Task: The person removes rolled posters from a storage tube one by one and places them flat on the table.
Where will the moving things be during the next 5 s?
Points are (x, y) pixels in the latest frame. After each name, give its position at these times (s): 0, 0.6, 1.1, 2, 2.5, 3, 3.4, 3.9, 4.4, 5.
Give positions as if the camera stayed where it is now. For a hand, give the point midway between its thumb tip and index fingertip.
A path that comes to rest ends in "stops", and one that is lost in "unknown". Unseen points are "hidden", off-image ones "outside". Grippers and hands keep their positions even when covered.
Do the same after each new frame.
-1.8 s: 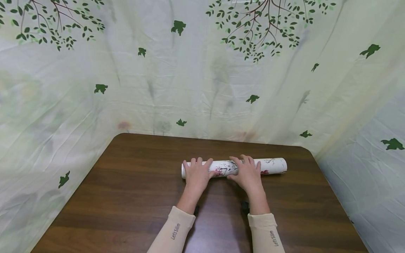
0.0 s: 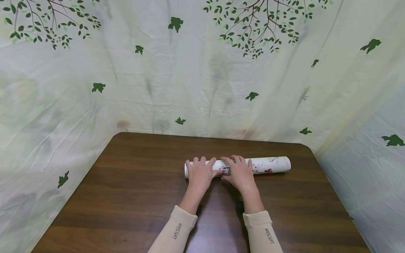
white floral storage tube: (237, 167) (238, 167) (238, 167) (243, 166) (246, 167) stops
left hand: (213, 165) (213, 165) (212, 164) (202, 158) (193, 158) (190, 162) stops
right hand: (215, 168) (214, 167) (214, 166) (219, 165) (222, 164) stops

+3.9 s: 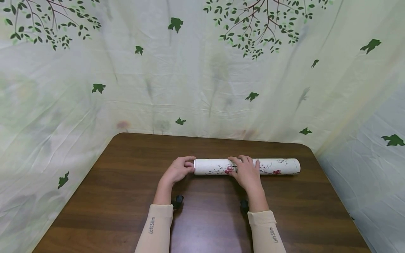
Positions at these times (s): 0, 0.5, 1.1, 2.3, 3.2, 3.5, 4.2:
white floral storage tube: (247, 167) (247, 166) (247, 167) (249, 167) (253, 167) (255, 167) (259, 168)
left hand: (190, 164) (189, 163) (188, 164) (183, 164) (179, 164) (178, 164) (172, 165)

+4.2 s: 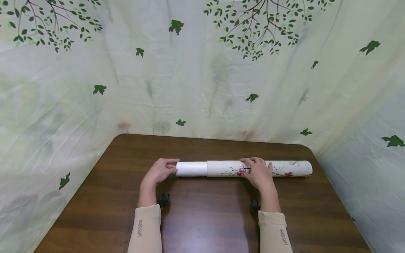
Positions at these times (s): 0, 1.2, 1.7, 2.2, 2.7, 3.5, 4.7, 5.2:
white floral storage tube: (259, 169) (265, 169) (268, 169) (270, 169) (272, 170) (276, 170) (280, 171) (280, 171)
left hand: (172, 166) (167, 166) (164, 167) (162, 167) (158, 168) (152, 169) (144, 170) (139, 171)
right hand: (236, 166) (241, 166) (243, 167) (246, 167) (248, 168) (251, 168) (255, 169) (256, 170)

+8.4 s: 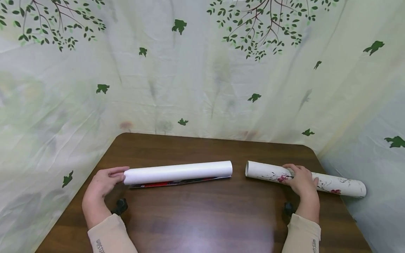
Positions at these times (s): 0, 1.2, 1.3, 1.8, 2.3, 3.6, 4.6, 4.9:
white floral storage tube: (304, 179) (301, 180) (302, 180) (302, 180) (302, 179) (294, 175) (272, 161) (266, 158)
rolled white poster: (178, 174) (195, 174) (195, 174) (196, 174) (196, 174) (196, 174) (201, 172) (203, 172)
left hand: (121, 173) (140, 170) (141, 170) (141, 170) (142, 170) (142, 170) (148, 167) (149, 166)
right hand: (277, 173) (272, 166) (272, 165) (273, 165) (300, 176) (307, 179) (284, 164) (277, 159)

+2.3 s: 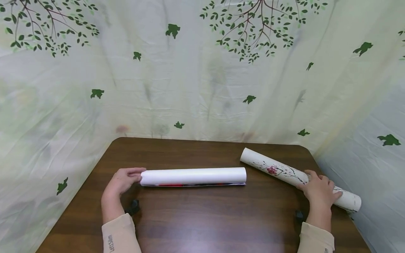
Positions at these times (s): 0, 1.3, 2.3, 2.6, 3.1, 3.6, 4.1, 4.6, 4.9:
white floral storage tube: (298, 179) (291, 175) (268, 162) (262, 159) (252, 154) (244, 151) (236, 150) (230, 149) (227, 149)
rolled white poster: (193, 177) (193, 177) (198, 174) (200, 174) (203, 173) (205, 172) (208, 172) stops
left hand: (138, 174) (138, 174) (144, 171) (145, 171) (148, 169) (151, 168) (154, 168) (156, 167) (157, 166)
right hand: (296, 177) (303, 179) (280, 164) (273, 160) (264, 155) (255, 152) (248, 150) (242, 148) (239, 148)

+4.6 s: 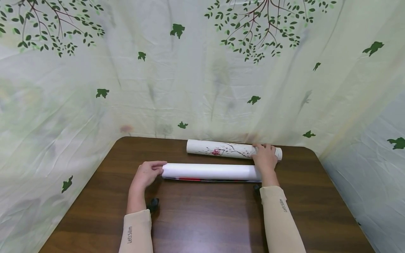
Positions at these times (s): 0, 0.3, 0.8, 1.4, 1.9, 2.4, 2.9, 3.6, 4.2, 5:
white floral storage tube: (234, 150) (230, 149) (226, 148) stops
left hand: (160, 167) (160, 166) (161, 167) (161, 167) (160, 167) (161, 167) (161, 166) (161, 166) (168, 164) (180, 166)
right hand: (246, 150) (243, 149) (239, 148) (238, 147) (239, 146) (247, 147) (264, 157) (255, 168) (255, 167) (252, 166)

